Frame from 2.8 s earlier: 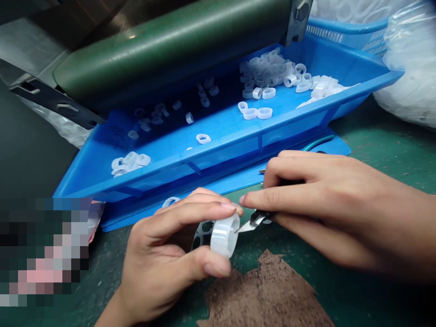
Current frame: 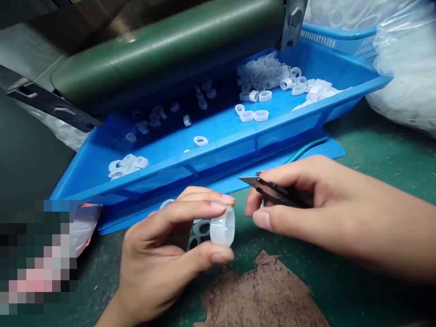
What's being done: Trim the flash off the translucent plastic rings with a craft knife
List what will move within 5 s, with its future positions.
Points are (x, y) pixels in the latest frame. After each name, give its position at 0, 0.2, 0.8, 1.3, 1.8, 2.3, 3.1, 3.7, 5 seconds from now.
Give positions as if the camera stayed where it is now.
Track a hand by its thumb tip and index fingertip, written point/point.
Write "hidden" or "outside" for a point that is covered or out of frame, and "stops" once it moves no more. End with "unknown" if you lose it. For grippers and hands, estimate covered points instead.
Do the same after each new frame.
black craft knife: (274, 192) (270, 198) (268, 204) (268, 206) (274, 183) (257, 222) (259, 225) (260, 227) (262, 220)
translucent plastic ring: (222, 226) (220, 229) (237, 240) (240, 244) (220, 225) (216, 230) (223, 234) (221, 235) (220, 232)
left hand: (242, 266)/(225, 216) (241, 262)/(229, 211) (264, 275)/(251, 228) (269, 282)/(258, 232) (237, 255)/(230, 204) (228, 263)/(229, 202) (240, 274)/(243, 210) (237, 277)/(241, 212) (239, 273)/(232, 213)
right hand: (252, 215)/(259, 235) (246, 219)/(268, 238) (233, 265)/(260, 247) (246, 250)/(267, 251) (255, 200)/(283, 232) (262, 231)/(274, 243) (263, 226)/(251, 232) (251, 238)/(247, 233) (263, 225)/(276, 245)

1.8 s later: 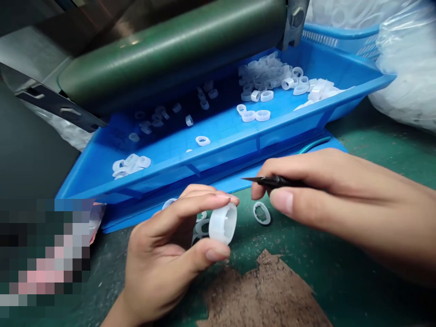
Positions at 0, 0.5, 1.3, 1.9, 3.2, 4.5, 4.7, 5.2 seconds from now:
black craft knife: (276, 183) (259, 221) (261, 224) (262, 226) (264, 219) (273, 201) stops
translucent plastic ring: (223, 223) (219, 228) (226, 232) (224, 233) (223, 229) (241, 242) (247, 243) (240, 238)
left hand: (240, 253)/(232, 202) (231, 260)/(232, 201) (243, 271)/(246, 209) (240, 274)/(243, 211) (242, 270)/(235, 211) (265, 277)/(254, 229) (266, 274)/(258, 237) (260, 272)/(244, 225)
right hand: (257, 198)/(285, 231) (264, 229)/(276, 242) (265, 225)/(253, 231) (253, 236)/(249, 232) (265, 224)/(278, 244) (253, 249)/(275, 248) (245, 247)/(275, 247) (250, 248)/(273, 250)

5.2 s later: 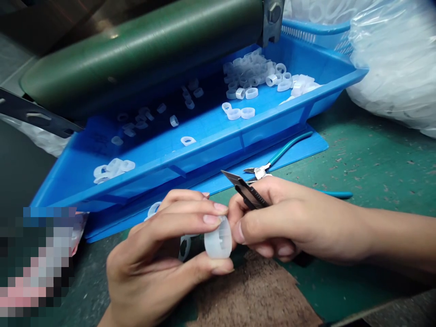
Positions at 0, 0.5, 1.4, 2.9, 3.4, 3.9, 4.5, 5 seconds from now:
black craft knife: (252, 197) (252, 195) (234, 191) (240, 222) (241, 218) (241, 219) (268, 193) (248, 203)
translucent plastic ring: (218, 238) (219, 231) (202, 224) (210, 230) (211, 229) (211, 229) (204, 227) (231, 250)
left hand: (239, 270)/(221, 226) (231, 250)/(224, 223) (221, 234)/(203, 209) (218, 235)/(217, 220) (215, 238)/(216, 221) (214, 232)/(216, 216) (216, 232)/(206, 219) (230, 246)/(233, 251)
right hand: (230, 247)/(252, 248) (233, 243)/(251, 238) (218, 211)/(245, 216) (267, 215)/(260, 232) (274, 220)/(279, 235) (264, 217)/(277, 235) (245, 220)/(257, 227) (233, 250)/(246, 245)

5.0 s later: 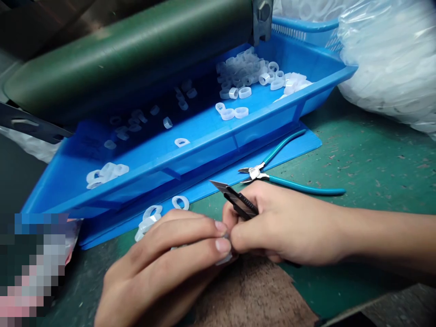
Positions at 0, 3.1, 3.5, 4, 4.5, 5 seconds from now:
black craft knife: (242, 204) (248, 193) (251, 173) (234, 249) (274, 229) (250, 201)
translucent plastic ring: (224, 253) (206, 228) (217, 233) (217, 228) (244, 222) (245, 222)
translucent plastic ring: hidden hidden hidden (182, 203) (195, 223) (211, 226)
left hand: (224, 249)/(226, 254) (215, 239)/(210, 217) (212, 228)/(209, 201) (188, 203)/(193, 201) (197, 215)/(204, 218) (212, 231)/(215, 218)
right hand: (226, 253)/(240, 248) (222, 219)/(255, 232) (229, 200)/(253, 204) (244, 242)/(237, 251) (252, 224)/(253, 236) (203, 247)/(231, 244)

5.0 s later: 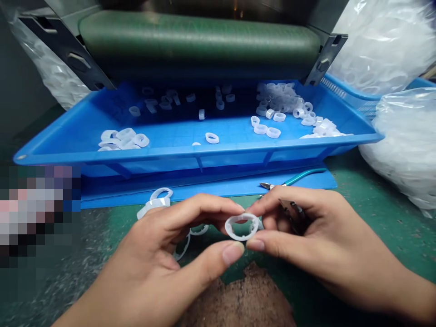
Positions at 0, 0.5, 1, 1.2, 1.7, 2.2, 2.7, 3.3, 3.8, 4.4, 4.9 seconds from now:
black craft knife: (293, 214) (287, 219) (269, 214) (266, 215) (265, 216) (264, 217) (266, 216) (264, 220) (278, 219) (275, 222) (279, 212)
translucent plastic ring: (242, 226) (241, 226) (230, 216) (231, 219) (233, 221) (232, 219) (231, 218) (233, 222) (244, 236) (246, 243) (239, 229)
left hand: (244, 232)/(242, 220) (244, 231)/(243, 209) (234, 224)/(228, 208) (237, 229)/(227, 212) (240, 229)/(228, 213) (239, 224)/(228, 209) (252, 224)/(222, 210) (240, 227)/(228, 214) (256, 245)/(242, 228) (254, 251)/(251, 232) (250, 236)/(234, 222)
right hand: (233, 245)/(263, 250) (236, 246)/(251, 245) (271, 219)/(267, 247) (271, 215)/(269, 248) (277, 223)/(264, 248) (274, 223)/(257, 235) (272, 221)/(268, 249) (278, 225)/(266, 252) (250, 231)/(279, 251) (254, 239)/(285, 252) (264, 225)/(292, 242)

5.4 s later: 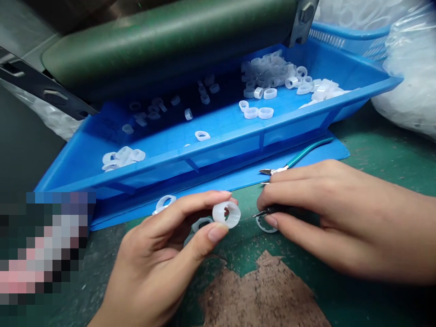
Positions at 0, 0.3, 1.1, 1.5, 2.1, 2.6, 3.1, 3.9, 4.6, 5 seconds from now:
black craft knife: (270, 211) (264, 213) (261, 208) (260, 210) (258, 210) (259, 212) (256, 214) (256, 215) (259, 214) (262, 214)
translucent plastic ring: (226, 214) (227, 216) (228, 220) (227, 220) (226, 221) (224, 222) (223, 223) (222, 221) (220, 218) (219, 217)
left hand: (231, 214)/(222, 203) (235, 220)/(223, 206) (229, 226)/(230, 211) (225, 226)/(227, 212) (229, 230)/(228, 213) (221, 228)/(225, 213) (225, 228)/(222, 216) (223, 227)/(216, 218) (221, 225)/(216, 214) (220, 226)/(215, 213)
right hand: (274, 212)/(271, 234) (274, 211)/(254, 220) (277, 201)/(267, 213) (275, 201)/(273, 220) (275, 204)/(276, 223) (271, 210)/(263, 224) (271, 207)/(253, 223) (268, 213)/(257, 230) (265, 214)/(253, 226) (264, 218)/(253, 228)

